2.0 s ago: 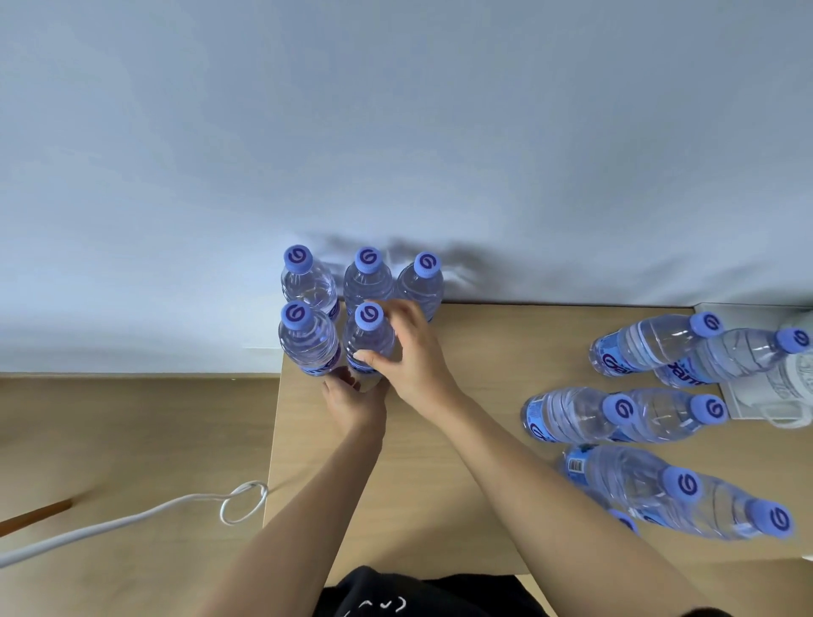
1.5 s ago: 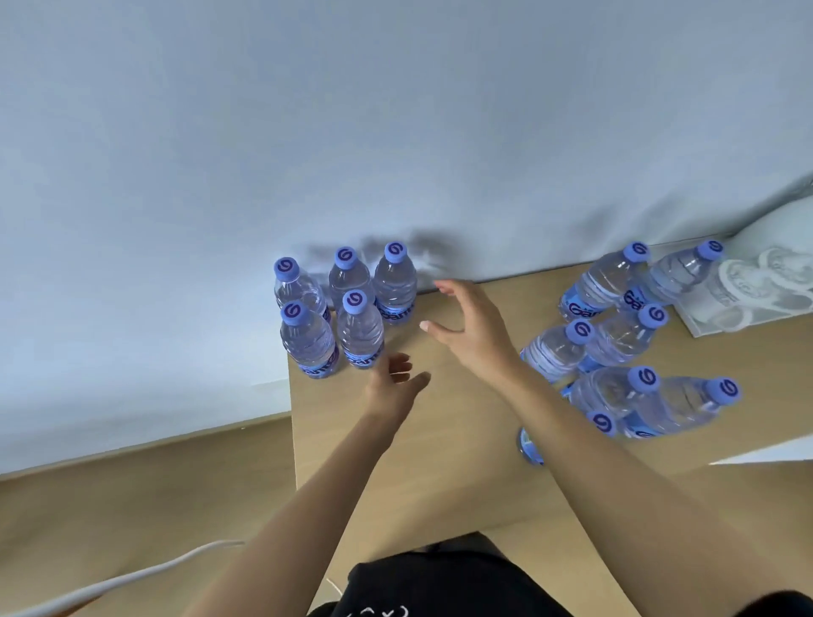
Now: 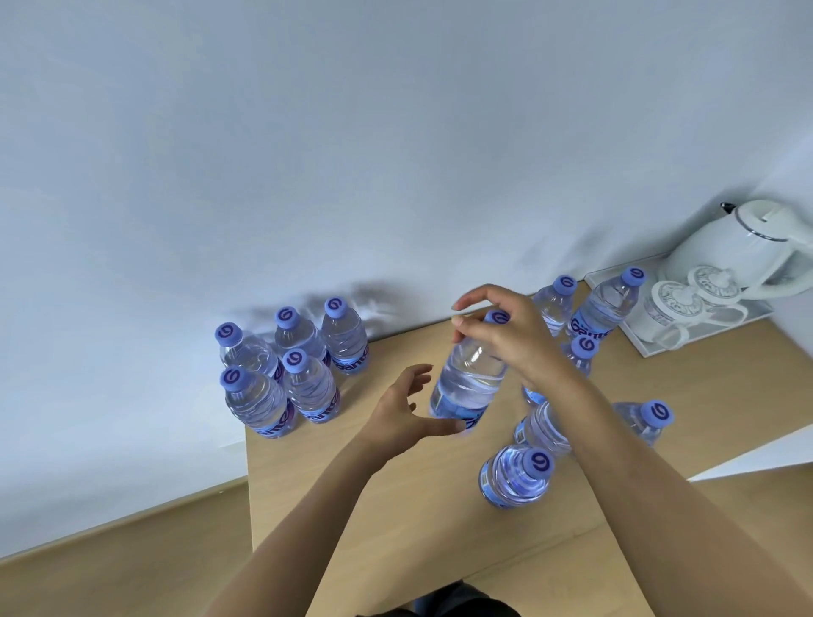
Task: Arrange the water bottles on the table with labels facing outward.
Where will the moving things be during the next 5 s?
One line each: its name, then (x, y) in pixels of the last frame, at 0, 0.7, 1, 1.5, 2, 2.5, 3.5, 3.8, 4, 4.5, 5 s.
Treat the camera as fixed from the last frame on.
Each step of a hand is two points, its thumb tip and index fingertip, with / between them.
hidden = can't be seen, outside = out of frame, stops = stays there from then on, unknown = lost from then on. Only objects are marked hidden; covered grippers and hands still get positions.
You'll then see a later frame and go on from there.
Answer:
clear water bottle with blue cap: (471, 375) (408, 327) (417, 327) (395, 306) (404, 296) (403, 280) (408, 287) (410, 281) (402, 276) (401, 288) (381, 298)
left hand: (461, 426)/(435, 369) (448, 387)/(409, 331) (452, 410)/(417, 348) (444, 392)/(406, 351) (442, 406)/(426, 356) (455, 387)/(404, 323) (455, 393)/(419, 340) (445, 390)/(422, 350) (446, 376)/(409, 334) (445, 405)/(415, 361) (428, 401)/(406, 353)
right hand: (452, 320)/(455, 311) (367, 247)/(393, 249) (384, 247)/(392, 252) (338, 212)/(368, 223) (384, 226)/(366, 196) (353, 230)/(378, 194) (371, 236)/(385, 194) (370, 225)/(383, 174) (351, 206)/(383, 177) (374, 242)/(381, 197) (340, 213)/(361, 207)

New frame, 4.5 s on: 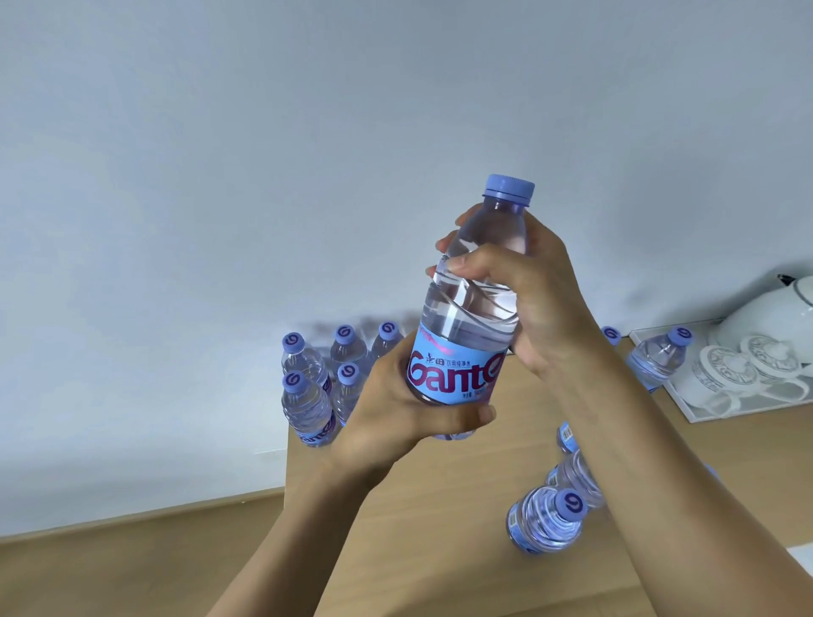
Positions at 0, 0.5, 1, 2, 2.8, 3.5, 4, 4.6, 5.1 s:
clear water bottle with blue cap: (471, 309) (452, 317) (423, 365) (410, 412) (405, 380) (407, 408) stops
clear water bottle with blue cap: (545, 520) (545, 520) (545, 520) (545, 520) (545, 520) (545, 520) (543, 520) (541, 450) (523, 394)
left hand: (494, 417)/(468, 378) (478, 412)/(460, 371) (455, 428)/(433, 401) (432, 455)/(399, 429) (415, 426)/(392, 426) (482, 494)/(473, 475) (508, 541)/(496, 498) (552, 529)/(526, 453) (560, 475)/(513, 423)
right hand: (453, 271)/(462, 237) (426, 246)/(439, 244) (418, 328)/(416, 319) (407, 434)/(402, 396) (399, 402)/(398, 368) (481, 430)/(491, 405) (523, 495)/(542, 491) (528, 409)/(538, 410) (512, 291)/(524, 310)

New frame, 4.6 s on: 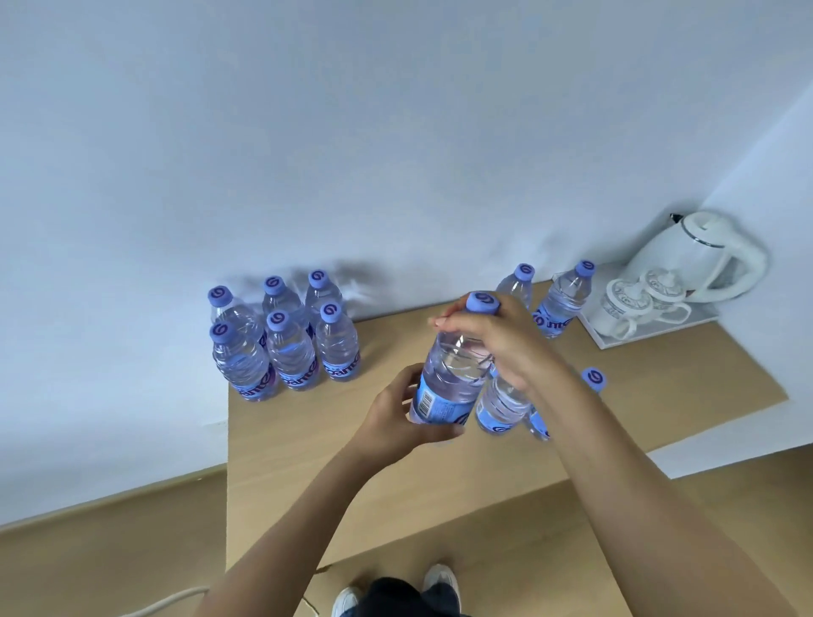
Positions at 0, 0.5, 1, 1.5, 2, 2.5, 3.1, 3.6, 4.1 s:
clear water bottle with blue cap: (453, 365) (422, 303) (417, 286) (427, 282) (439, 289) (441, 287) (435, 294) (437, 296) (418, 302)
left hand: (462, 428)/(442, 370) (452, 367)/(416, 331) (448, 368)/(426, 331) (460, 364)/(423, 309) (462, 385)/(447, 346) (476, 386)/(436, 326) (472, 390)/(445, 341) (467, 401)/(450, 344) (438, 412)/(435, 367)
right hand: (435, 324)/(442, 322) (395, 198)/(413, 221) (388, 224)/(394, 209) (386, 211)/(416, 207) (416, 233)/(416, 204) (404, 237)/(428, 206) (408, 231)/(425, 205) (413, 249)/(421, 207) (405, 257)/(389, 202)

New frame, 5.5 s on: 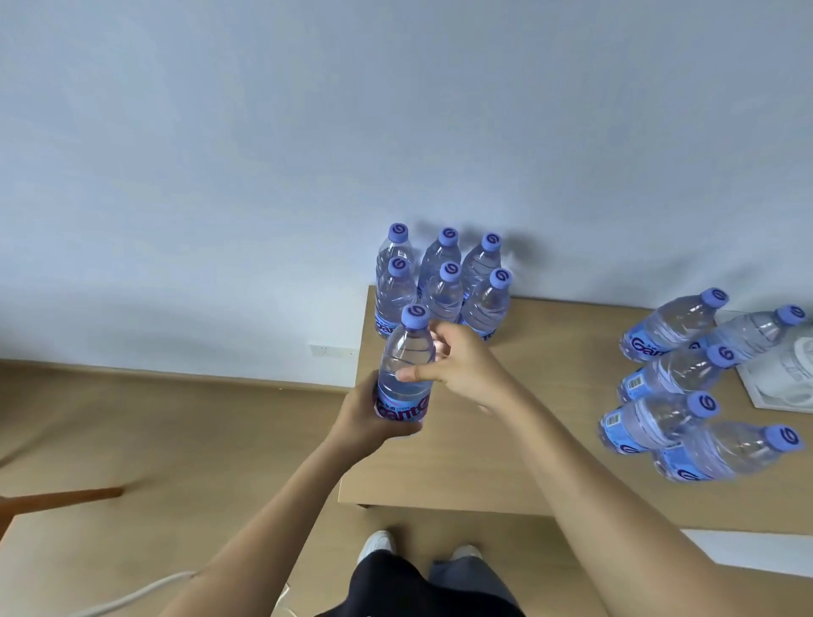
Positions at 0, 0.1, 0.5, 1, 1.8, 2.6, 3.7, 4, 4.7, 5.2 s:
clear water bottle with blue cap: (406, 366) (399, 376) (389, 386) (390, 350) (392, 334) (401, 338) stops
clear water bottle with blue cap: (654, 422) (654, 422) (654, 422) (654, 422) (654, 422) (654, 422) (658, 371) (692, 335) (697, 316) (694, 298)
left hand: (419, 428)/(404, 384) (411, 433)/(397, 387) (399, 428)/(386, 383) (398, 392)/(387, 354) (401, 377)/(380, 340) (582, 433)/(571, 396) (650, 425)/(627, 374) (691, 402)/(662, 355) (726, 403)/(661, 353) (732, 387)/(673, 333)
right hand: (397, 374)/(404, 342) (391, 390)/(399, 360) (382, 410)/(384, 366) (385, 367)/(390, 327) (384, 350)/(411, 299) (632, 365)/(662, 333) (668, 314)/(656, 342) (706, 242)/(697, 281) (697, 249)/(696, 246) (684, 214)/(690, 223)

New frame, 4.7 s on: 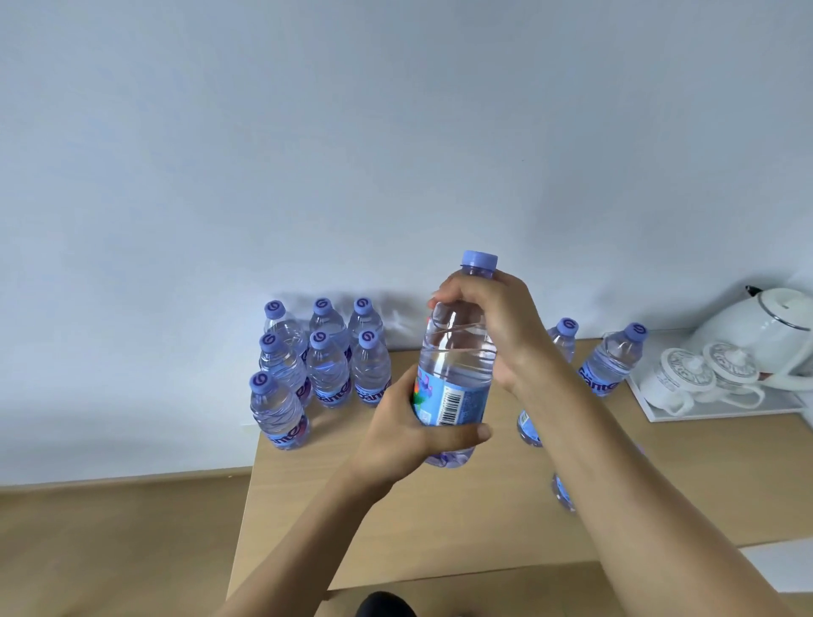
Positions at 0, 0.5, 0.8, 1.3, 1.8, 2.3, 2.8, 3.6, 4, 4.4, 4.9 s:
clear water bottle with blue cap: (457, 360) (447, 346) (447, 342) (437, 340) (442, 331) (432, 327) (440, 332) (442, 342) (427, 354) (402, 358) (357, 363)
left hand: (488, 437)/(458, 395) (484, 422)/(455, 376) (483, 424)/(460, 396) (472, 417)/(452, 381) (469, 415)/(456, 384) (464, 404)/(438, 364) (468, 429)/(453, 384) (470, 432)/(442, 382) (456, 447)/(437, 400) (441, 449)/(419, 401) (396, 444)/(382, 399)
right hand: (435, 304)/(440, 301) (415, 278)/(436, 282) (423, 286)/(431, 278) (402, 282)/(422, 272) (424, 281)/(425, 259) (402, 276)/(422, 268) (427, 290)/(424, 273) (432, 293)/(431, 271) (412, 299)/(411, 274) (370, 294)/(388, 287) (331, 295)/(338, 294)

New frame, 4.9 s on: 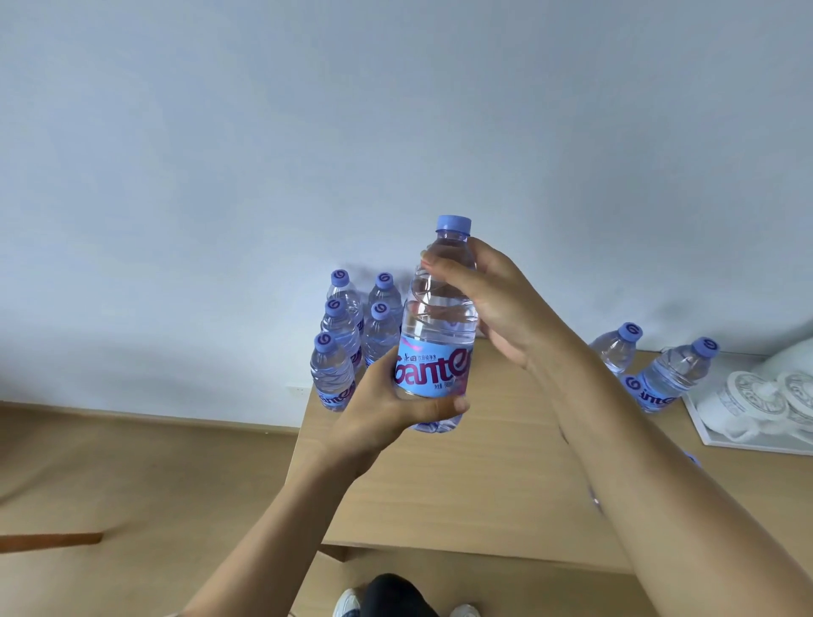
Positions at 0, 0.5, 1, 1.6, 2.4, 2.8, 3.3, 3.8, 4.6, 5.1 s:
clear water bottle with blue cap: (440, 324) (419, 341) (410, 385) (391, 415) (383, 392) (379, 375) stops
clear water bottle with blue cap: (597, 499) (597, 499) (597, 499) (597, 499) (597, 499) (597, 499) (597, 499) (597, 499) (597, 499) (809, 503)
left hand: (465, 406)/(449, 366) (433, 413)/(421, 370) (423, 442)/(411, 405) (400, 466)/(386, 425) (394, 431)/(373, 394) (381, 417)/(370, 401) (393, 409)/(370, 396) (469, 437)/(458, 419) (638, 482)/(622, 442) (612, 486)/(589, 442)
right hand: (420, 260)/(425, 260) (413, 285)/(406, 283) (402, 340)/(401, 336) (386, 409)/(386, 385) (370, 392)/(375, 363) (367, 375)/(373, 347) (365, 374)/(376, 341) (435, 381)/(447, 354) (650, 456)/(669, 439) (630, 460)/(651, 454)

